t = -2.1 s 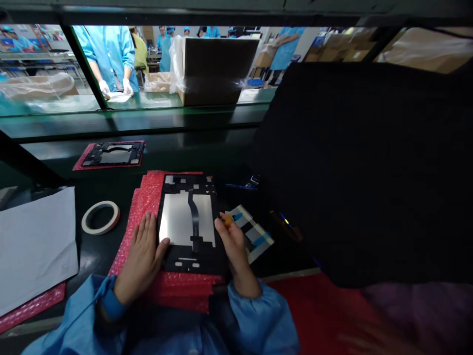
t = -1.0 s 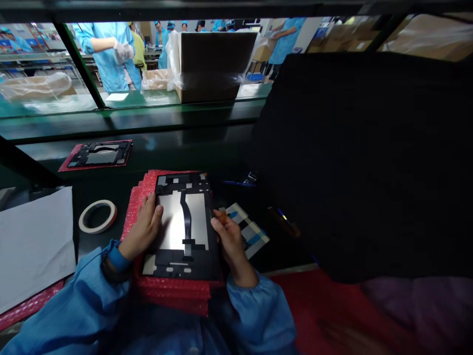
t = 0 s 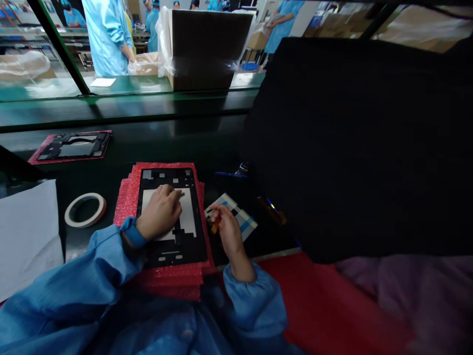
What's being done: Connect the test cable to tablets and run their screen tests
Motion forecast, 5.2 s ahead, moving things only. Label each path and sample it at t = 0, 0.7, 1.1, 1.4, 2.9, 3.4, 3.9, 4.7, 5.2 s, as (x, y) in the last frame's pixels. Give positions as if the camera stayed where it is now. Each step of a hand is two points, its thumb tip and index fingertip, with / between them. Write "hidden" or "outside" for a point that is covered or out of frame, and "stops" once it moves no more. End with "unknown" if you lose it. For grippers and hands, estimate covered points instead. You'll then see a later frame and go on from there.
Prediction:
orange flex test cable: (214, 226) (207, 213) (206, 214) hidden hidden hidden (204, 217) stops
left hand: (179, 202)/(183, 194) (189, 209)/(190, 211) (188, 209)/(190, 210) (190, 209)/(192, 212) (190, 210)/(190, 215) (190, 209)/(192, 214) (188, 208)/(190, 212) (188, 213)/(194, 216) (189, 212)/(193, 216)
right hand: (219, 207)/(209, 208) (202, 209)/(202, 209) (202, 209)/(201, 210) (202, 210)/(201, 209) (195, 210)/(197, 209) (201, 210)/(200, 206) (175, 267)/(169, 256) (195, 215)/(189, 214) (196, 213)/(192, 210)

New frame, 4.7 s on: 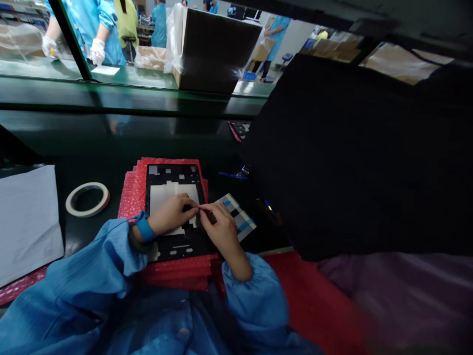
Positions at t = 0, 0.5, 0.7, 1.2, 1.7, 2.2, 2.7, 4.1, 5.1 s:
black tablet screen assembly: (176, 211) (176, 211) (176, 211) (176, 211) (176, 211) (176, 211) (175, 211) (223, 192) (176, 207)
left hand: (197, 209)/(201, 212) (197, 208)/(201, 212) (198, 208)/(201, 212) (198, 208)/(201, 212) (197, 208)/(200, 212) (196, 208)/(200, 210) (201, 208)/(198, 212) (172, 228)/(177, 209) (151, 221)/(174, 224)
right hand: (203, 211)/(198, 209) (204, 209)/(200, 206) (205, 210)/(204, 206) (204, 210)/(205, 208) (202, 210)/(202, 209) (214, 208)/(211, 206) (182, 255)/(181, 243) (245, 228)/(248, 226) (215, 218)/(212, 207)

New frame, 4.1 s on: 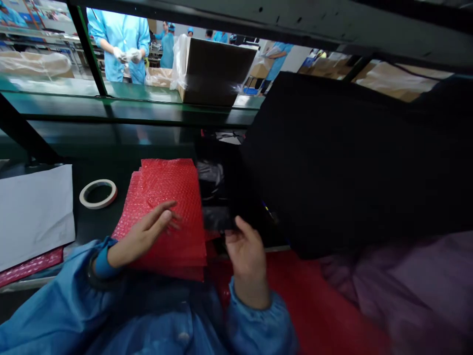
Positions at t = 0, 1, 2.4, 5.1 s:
black tablet screen assembly: (220, 187) (180, 201) (181, 190) hidden
left hand: (172, 211)/(177, 199) (154, 209)/(175, 214) (145, 211)/(175, 218) unknown
right hand: (237, 215)/(241, 215) (214, 214)/(211, 205) (219, 214)/(214, 184) (209, 249)/(213, 230)

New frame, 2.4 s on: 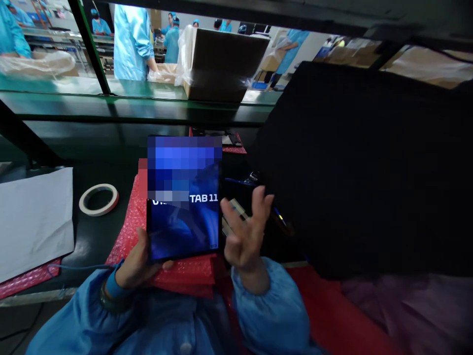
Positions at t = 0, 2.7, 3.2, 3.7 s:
right hand: (229, 236)/(223, 199) (215, 268)/(220, 248) (209, 273)/(210, 258) (157, 268)/(155, 273)

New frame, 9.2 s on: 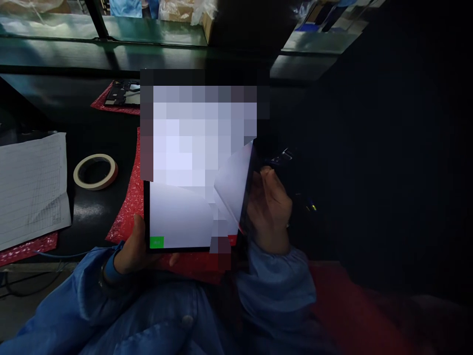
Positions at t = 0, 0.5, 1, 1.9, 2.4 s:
black tablet screen assembly: (198, 173) hidden hidden (190, 181) (188, 180)
clear protective film: (235, 187) (234, 186) (239, 186) (230, 164) (203, 198)
right hand: (269, 164)/(265, 175) (301, 164)/(268, 179) (310, 163)/(278, 167) (195, 210)/(185, 209) (300, 234)/(259, 227)

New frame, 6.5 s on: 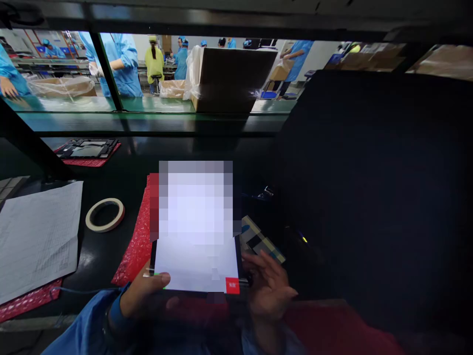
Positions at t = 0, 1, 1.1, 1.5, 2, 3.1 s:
black tablet screen assembly: (196, 232) (193, 225) (190, 222) (188, 223) (185, 219) (185, 224)
clear protective film: (203, 237) (196, 233) (192, 230) hidden hidden hidden
left hand: (172, 275)/(184, 273) (161, 253)/(177, 263) (159, 253)/(180, 257) (153, 252)/(182, 261) (139, 255)/(177, 257) (145, 255)/(177, 258)
right hand: (294, 292)/(256, 252) (248, 310)/(216, 305) (249, 308)/(205, 304) (257, 292)/(201, 243) (279, 293)/(260, 251) (274, 259)/(267, 236)

